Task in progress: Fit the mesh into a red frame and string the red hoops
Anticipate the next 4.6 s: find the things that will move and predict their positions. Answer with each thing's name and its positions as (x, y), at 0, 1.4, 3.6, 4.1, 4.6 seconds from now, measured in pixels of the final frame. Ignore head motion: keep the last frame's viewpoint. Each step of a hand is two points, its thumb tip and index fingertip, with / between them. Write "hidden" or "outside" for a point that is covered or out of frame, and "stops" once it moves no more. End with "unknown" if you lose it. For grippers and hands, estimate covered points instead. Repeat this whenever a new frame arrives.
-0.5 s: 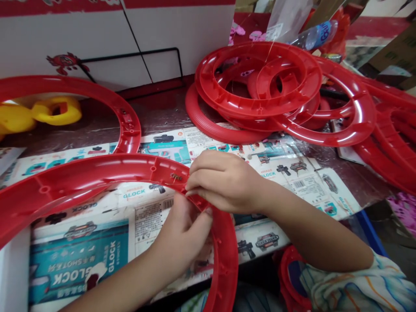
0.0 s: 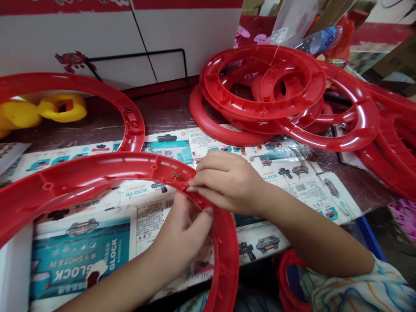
red plastic hoop frame: (110, 243) (123, 234) (99, 139) stops
left hand: (211, 199)/(201, 191) (223, 205)/(204, 184) unknown
right hand: (191, 184)/(192, 185) (204, 183)/(204, 186) unknown

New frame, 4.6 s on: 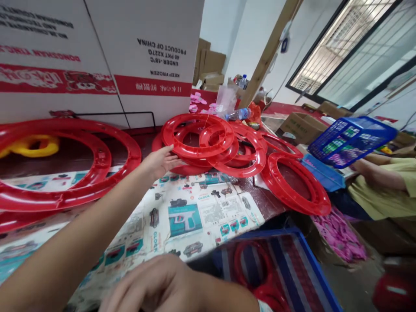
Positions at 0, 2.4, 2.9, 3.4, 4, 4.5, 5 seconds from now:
red plastic hoop frame: (198, 136) (157, 184) (81, 200) outside outside (3, 236) (5, 228)
left hand: (173, 144)/(177, 147) (60, 165)/(89, 190) unknown
right hand: outside (84, 117)/(111, 125) unknown

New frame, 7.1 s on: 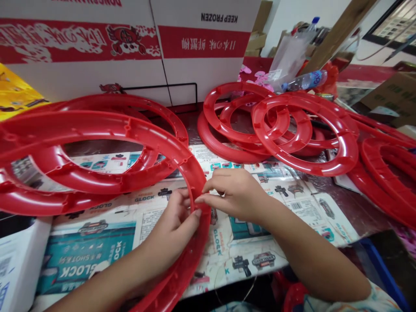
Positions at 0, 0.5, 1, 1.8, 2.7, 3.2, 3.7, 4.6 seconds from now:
red plastic hoop frame: (91, 217) (98, 226) (98, 227) (101, 239) (103, 250) (99, 246) (98, 246) (98, 252)
left hand: (202, 205)/(199, 195) (205, 219)/(194, 184) (205, 210)/(198, 197) (208, 218)/(206, 199) (211, 215)/(203, 199) (205, 225)/(204, 201) (207, 232)/(207, 205) (206, 219)/(205, 203)
right hand: (199, 196)/(204, 195) (208, 187)/(203, 192) (200, 203)/(200, 206) (203, 207)/(201, 210) (198, 202)/(198, 203) (201, 194)/(201, 197) (201, 195)/(201, 199) (202, 200)/(208, 202)

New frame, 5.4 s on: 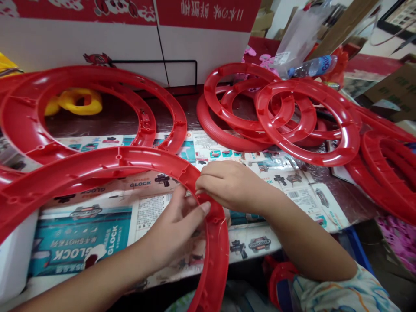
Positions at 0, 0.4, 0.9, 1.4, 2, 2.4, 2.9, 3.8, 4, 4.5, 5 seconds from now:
red plastic hoop frame: (105, 241) (109, 239) (123, 235) (134, 223) (140, 216) (141, 216) (142, 216) (141, 217) (139, 218) (142, 218) (129, 217)
left hand: (213, 201)/(206, 187) (213, 208)/(206, 191) (217, 212)/(212, 199) (211, 208)/(204, 200) (211, 208)/(206, 196) (212, 209)/(209, 197) (210, 214)/(205, 203) (208, 219)/(201, 209) (209, 220)/(206, 206) (212, 222)/(210, 207) (203, 211)/(194, 196)
right hand: (202, 187)/(202, 190) (203, 196)/(199, 200) (205, 200)/(211, 205) (206, 202)/(211, 206) (203, 196)/(206, 202) (204, 197)/(209, 203) (202, 205)/(203, 213) (203, 189)/(209, 196) (202, 185)/(206, 193) (199, 191)/(202, 196) (206, 193)/(204, 198)

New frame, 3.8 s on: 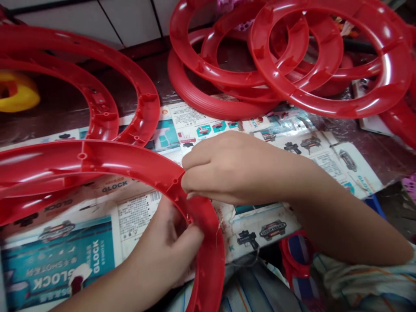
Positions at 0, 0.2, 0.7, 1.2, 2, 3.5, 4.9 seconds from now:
red plastic hoop frame: (101, 238) (93, 243) (100, 240) (75, 246) (72, 256) (74, 254) (81, 252)
left hand: (206, 214)/(197, 203) (207, 217)/(201, 199) (211, 220)/(207, 199) (197, 206)/(183, 189) (211, 229)/(207, 208) (207, 204)/(204, 192) (198, 197)/(193, 185)
right hand: (190, 180)/(202, 187) (184, 176)/(196, 185) (185, 185)/(192, 188) (194, 185)/(194, 191) (187, 184)/(194, 192) (191, 187)/(207, 188) (194, 184)/(206, 184)

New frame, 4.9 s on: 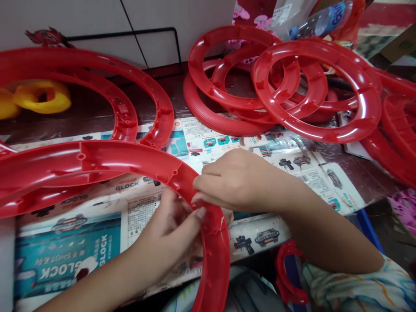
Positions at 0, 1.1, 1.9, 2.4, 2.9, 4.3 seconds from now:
red plastic hoop frame: (105, 238) (98, 241) (97, 241) (89, 243) (93, 247) (104, 241)
left hand: (203, 200)/(198, 190) (218, 237)/(221, 212) (203, 202)/(198, 188) (208, 224)/(212, 202) (220, 238)/(221, 209) (206, 206)/(204, 194)
right hand: (200, 189)/(209, 190) (204, 193)/(200, 204) (198, 193)/(199, 196) (211, 191)/(212, 195) (202, 196)/(206, 201) (196, 196)/(204, 202)

